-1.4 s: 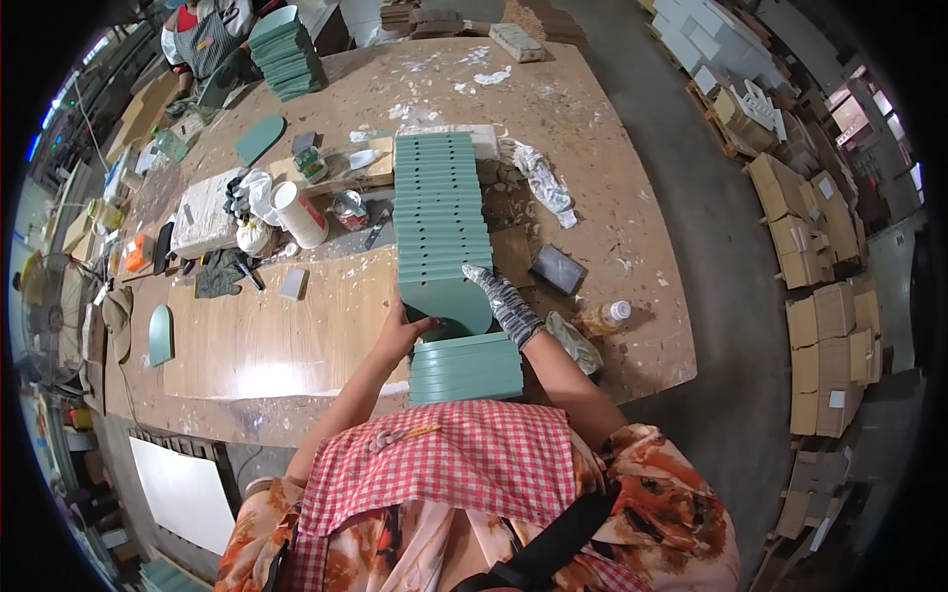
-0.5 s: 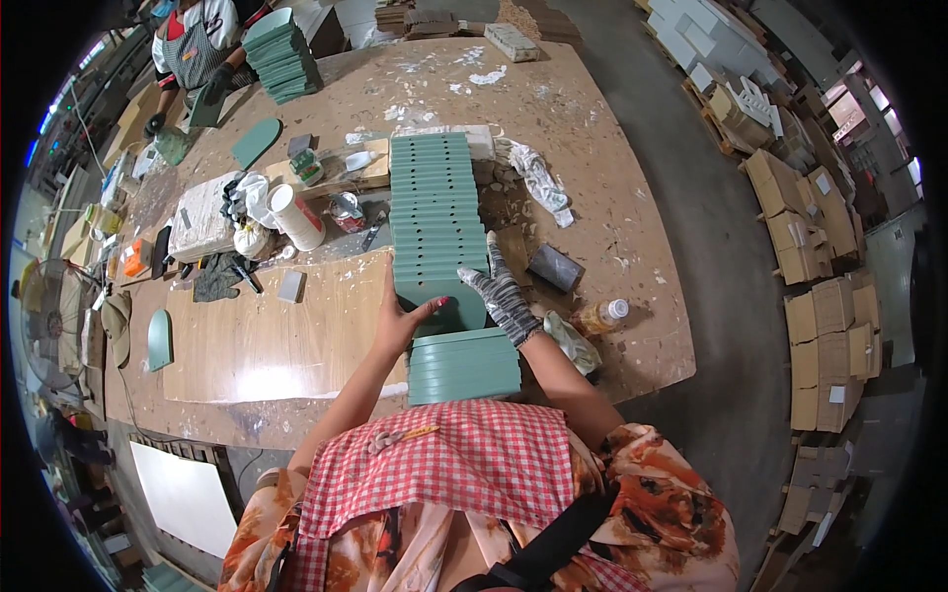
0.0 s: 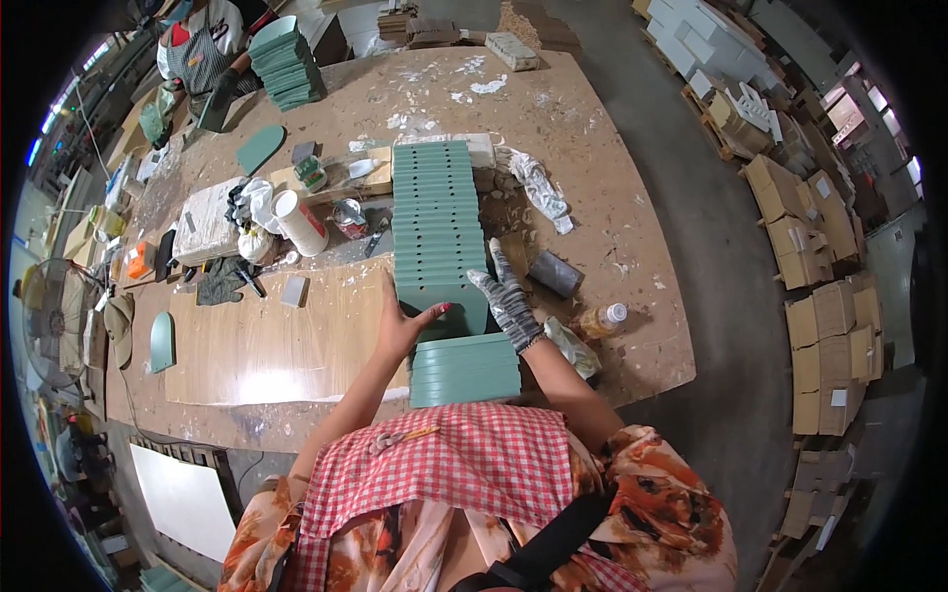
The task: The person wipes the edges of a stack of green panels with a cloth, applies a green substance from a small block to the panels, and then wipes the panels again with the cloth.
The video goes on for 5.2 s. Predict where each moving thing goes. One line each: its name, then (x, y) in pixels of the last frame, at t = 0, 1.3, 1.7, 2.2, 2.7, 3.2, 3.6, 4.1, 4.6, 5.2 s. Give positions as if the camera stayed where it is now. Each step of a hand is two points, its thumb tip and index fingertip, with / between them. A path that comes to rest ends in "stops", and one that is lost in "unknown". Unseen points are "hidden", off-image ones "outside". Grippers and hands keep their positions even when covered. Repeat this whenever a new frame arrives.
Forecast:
long row of green panels: (437, 222) (448, 234) (448, 234) (448, 234) (448, 234) (448, 234) (441, 230) (443, 258) (440, 256) (452, 253)
thick bunch of green panels: (464, 358) (465, 349) (467, 342) (462, 339) (445, 337) (440, 328) (445, 321) hidden hidden hidden
left hand: (442, 311)/(394, 270) (459, 370)/(457, 324) (478, 377)/(474, 321) (444, 377)/(419, 322) (424, 366)/(392, 319) (380, 298)/(396, 290) (385, 291)/(400, 278) (404, 300)/(399, 278) (394, 300)/(395, 280) (408, 297)/(404, 277)
right hand: (468, 275)/(493, 238) (490, 381)/(493, 344) (490, 375)/(501, 347) (478, 382)/(480, 339) (463, 362)/(480, 310) (460, 360)/(482, 302) (457, 352)/(497, 290) (487, 287)/(479, 269) (489, 278)/(477, 275) (486, 284)/(484, 264)

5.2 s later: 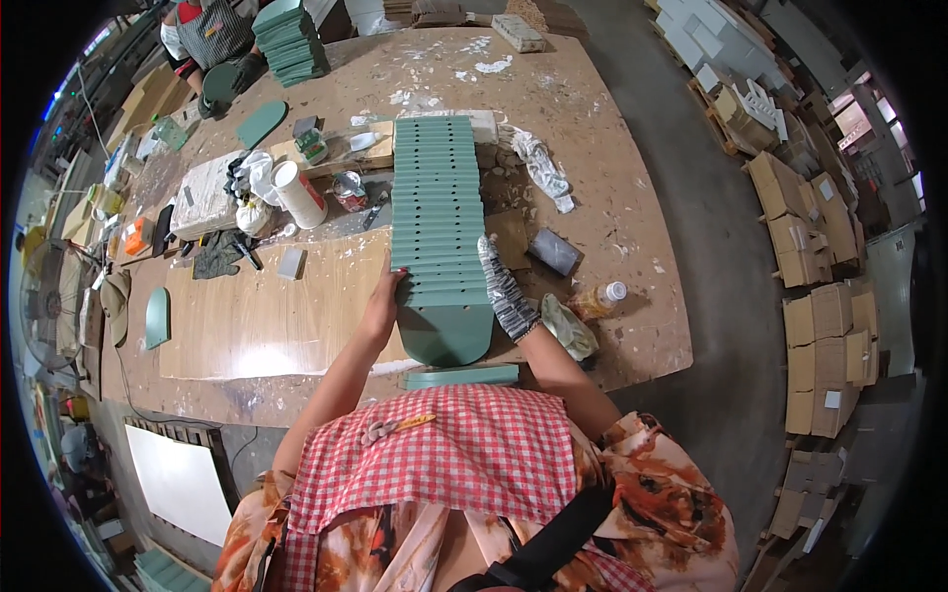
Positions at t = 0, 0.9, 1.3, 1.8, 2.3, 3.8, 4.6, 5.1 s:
thin bunch of green panels: (462, 377) (462, 377) (462, 377) (462, 377) (475, 362) (418, 346) (440, 326) hidden
left hand: (395, 271)/(392, 253) (382, 270)/(385, 253) (373, 265)/(380, 248) (379, 271)/(382, 254) (464, 386)/(481, 343) (418, 364)/(383, 325) (430, 331)/(382, 282) (383, 293)/(376, 276)
right hand: (474, 258)/(471, 239) (478, 258)/(468, 253) (482, 256)/(478, 238) (484, 249)/(470, 236) (514, 250)/(489, 237) (453, 357)/(452, 325) (447, 322)/(482, 274) (482, 276)/(470, 263)

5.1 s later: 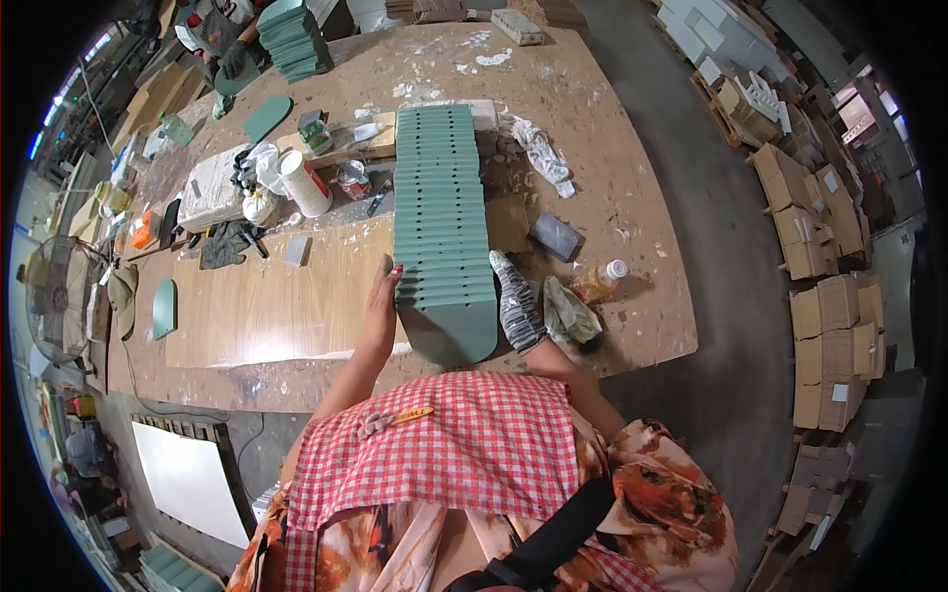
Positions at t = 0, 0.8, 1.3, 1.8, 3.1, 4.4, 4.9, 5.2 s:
left hand: (393, 274)/(388, 259) (405, 280)/(397, 261) (424, 367)/(407, 317) (423, 361)/(415, 307) (409, 288)/(384, 261) (399, 242)/(403, 235) (385, 215)/(391, 212) (395, 196)/(405, 200)
right hand: (493, 261)/(482, 249) (492, 276)/(476, 271) (460, 362)/(478, 305) (459, 361)/(478, 306) (476, 290)/(498, 248) (483, 252)/(470, 243) (484, 224)/(487, 204) (456, 221)/(479, 198)

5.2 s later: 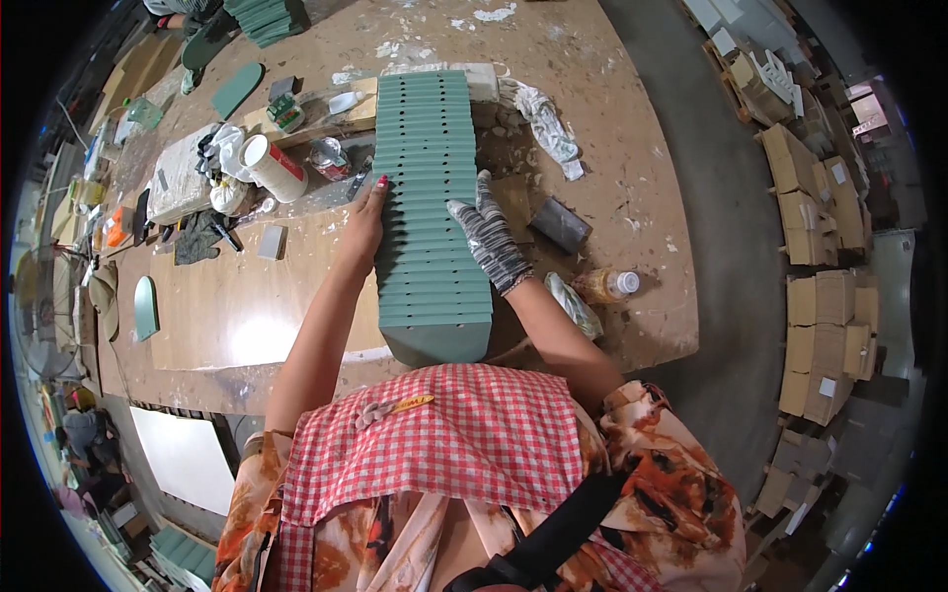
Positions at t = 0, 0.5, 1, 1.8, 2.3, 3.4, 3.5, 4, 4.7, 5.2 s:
left hand: (380, 179)/(392, 180) (383, 179)/(389, 172) (395, 157)/(394, 142) (415, 129)/(399, 98) (407, 125)/(365, 110) (409, 129)/(403, 107) (415, 130)/(411, 105) (400, 122)/(354, 99) (424, 236)/(406, 193) (415, 222)/(400, 183)
right hand: (451, 206)/(477, 176) (445, 204)/(479, 172) (427, 176)/(478, 133) (423, 139)/(453, 97) (433, 134)/(470, 115) (436, 133)/(461, 103) (440, 135)/(467, 106) (435, 135)/(471, 97) (436, 215)/(452, 166) (443, 198)/(467, 153)

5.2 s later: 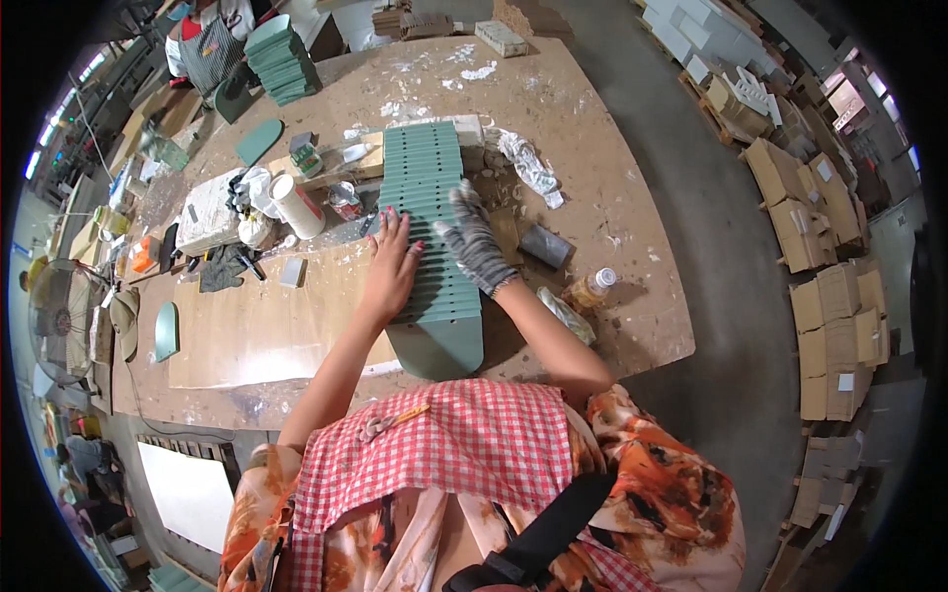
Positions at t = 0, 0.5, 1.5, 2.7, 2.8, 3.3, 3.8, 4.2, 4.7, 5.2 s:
left hand: (415, 249)/(401, 218) (380, 279)/(390, 266) (418, 263)/(403, 232) (441, 260)/(424, 228) (442, 261)/(425, 229) (438, 271)/(422, 238) (401, 238)/(380, 207) (384, 200)/(387, 199) (393, 199)/(388, 195) (360, 238)/(378, 234)
right hand: (437, 228)/(455, 190) (462, 283)/(476, 252) (426, 263)/(435, 229) unknown

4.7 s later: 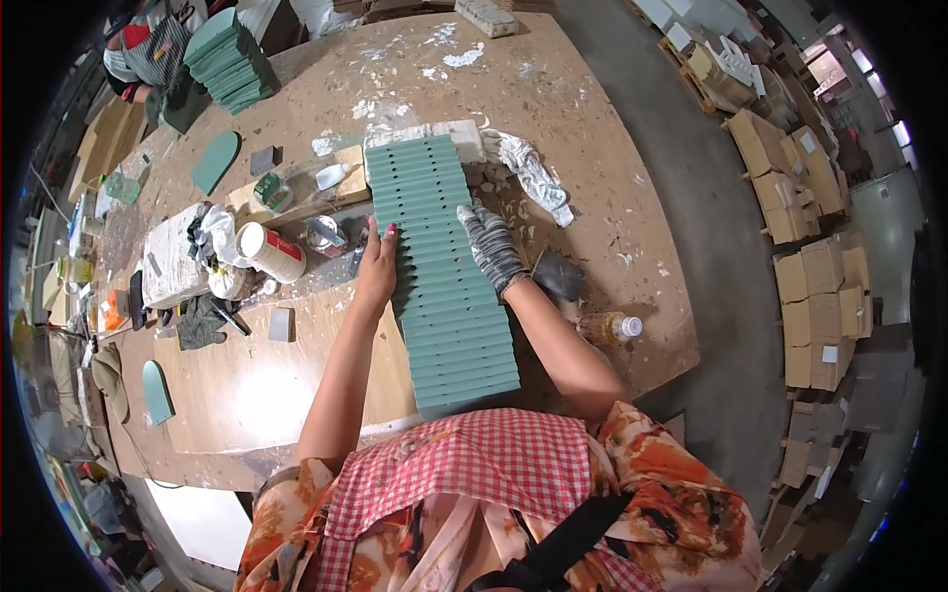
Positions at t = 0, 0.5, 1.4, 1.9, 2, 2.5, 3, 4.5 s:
left hand: (388, 231)/(378, 219) (358, 287)/(374, 270) (367, 289)/(378, 271) (390, 285)/(373, 268) (394, 294)/(364, 271) (454, 346)/(416, 304) (428, 362)/(376, 313) (461, 332)/(436, 290)
right hand: (459, 209)/(465, 208) (496, 264)/(493, 242) (487, 247)/(469, 242) (472, 268)/(474, 233) (468, 266)/(481, 233) (437, 320)/(450, 269) (490, 307)/(518, 261) (453, 313)/(462, 267)

